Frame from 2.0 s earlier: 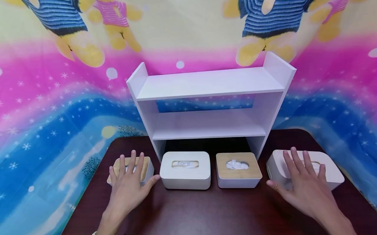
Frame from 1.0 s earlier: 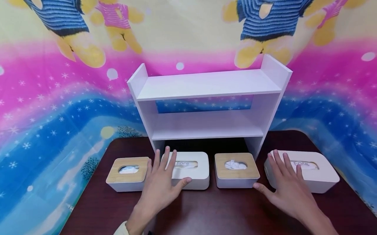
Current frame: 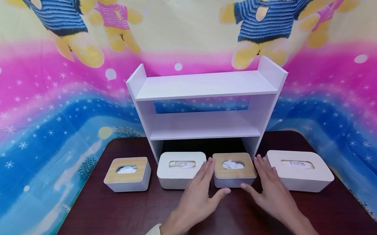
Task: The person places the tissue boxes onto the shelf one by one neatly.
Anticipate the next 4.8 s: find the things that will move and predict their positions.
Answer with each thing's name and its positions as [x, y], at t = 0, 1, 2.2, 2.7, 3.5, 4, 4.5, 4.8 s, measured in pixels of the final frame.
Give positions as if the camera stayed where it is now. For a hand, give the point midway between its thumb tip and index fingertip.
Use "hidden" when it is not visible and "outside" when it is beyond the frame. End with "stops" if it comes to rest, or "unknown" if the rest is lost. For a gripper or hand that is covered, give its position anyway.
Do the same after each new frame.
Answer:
white tissue box with wooden lid: [234, 170] [234, 170] [235, 170] [236, 166] [234, 155] [236, 147] [237, 134] [239, 127]
left hand: [224, 173] [221, 174] [221, 175] [221, 170] [217, 159] [218, 151] [220, 138] [221, 130]
right hand: [250, 170] [251, 173] [255, 173] [258, 169] [256, 156] [259, 148] [262, 136] [264, 127]

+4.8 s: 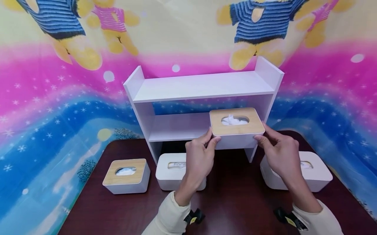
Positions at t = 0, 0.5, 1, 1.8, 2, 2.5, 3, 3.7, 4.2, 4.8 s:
white tissue box with wooden lid: [236, 127] [235, 120] stops
left hand: [219, 131] [220, 122] [222, 119] [222, 118] [222, 119] [204, 131] [184, 145] [168, 158] [166, 166] [164, 171]
right hand: [261, 127] [259, 118] [260, 116] [259, 115] [260, 116] [258, 129] [240, 143] [222, 156] [210, 166] [204, 172]

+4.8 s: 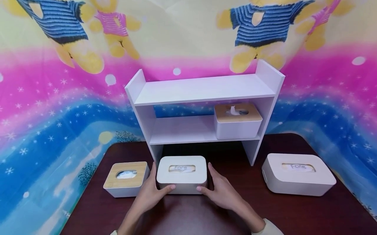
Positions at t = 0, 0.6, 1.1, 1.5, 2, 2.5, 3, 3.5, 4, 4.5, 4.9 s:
cream white tissue box: [182, 174] [182, 174] [182, 175] [183, 174] [185, 169] [186, 166] [186, 164] [185, 160] [185, 154] [183, 144] [182, 136]
left hand: [165, 174] [166, 176] [168, 175] [169, 175] [170, 171] [168, 169] [165, 167] [162, 163] [160, 157] [159, 147] [158, 139]
right hand: [205, 175] [205, 175] [206, 175] [207, 174] [210, 168] [212, 165] [213, 163] [213, 158] [214, 151] [213, 142] [211, 133]

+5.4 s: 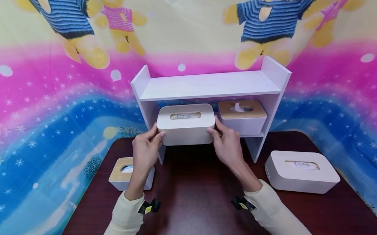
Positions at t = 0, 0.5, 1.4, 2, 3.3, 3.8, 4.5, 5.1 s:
white tissue box with wooden lid: [130, 174] [130, 174] [130, 174] [130, 174] [130, 174] [130, 174] [132, 173] [140, 172]
left hand: [162, 127] [162, 122] [161, 119] [162, 122] [129, 159] [120, 167] [115, 176] [125, 177]
right hand: [213, 121] [210, 117] [207, 115] [207, 118] [176, 164] [165, 173] [149, 176] [156, 173]

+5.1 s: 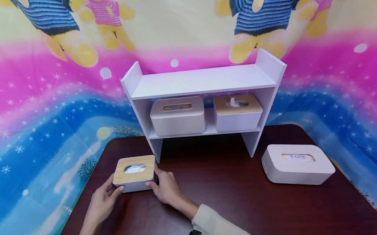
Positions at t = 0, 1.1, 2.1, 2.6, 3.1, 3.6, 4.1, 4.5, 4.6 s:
white tissue box with wooden lid: [135, 173] [157, 171] [178, 164] [180, 159] [178, 152] [176, 142] [170, 127] [163, 120] [161, 116]
left hand: [121, 178] [140, 176] [161, 168] [163, 162] [160, 155] [156, 145] [148, 129] [141, 119] [138, 115]
right hand: [152, 173] [175, 170] [198, 164] [201, 159] [199, 150] [199, 140] [195, 124] [190, 114] [189, 109]

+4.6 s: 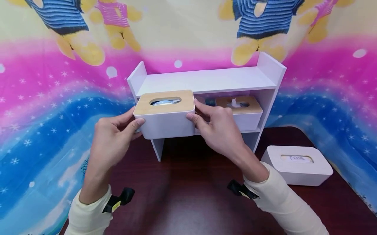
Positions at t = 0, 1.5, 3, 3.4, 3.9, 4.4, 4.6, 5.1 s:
white tissue box with wooden lid: [166, 114] [163, 71] stops
left hand: [143, 112] [142, 66] [135, 78] [141, 112] [148, 134] [156, 143] [161, 147] [179, 151]
right hand: [192, 108] [186, 69] [196, 77] [207, 108] [220, 132] [224, 142] [227, 144] [239, 146]

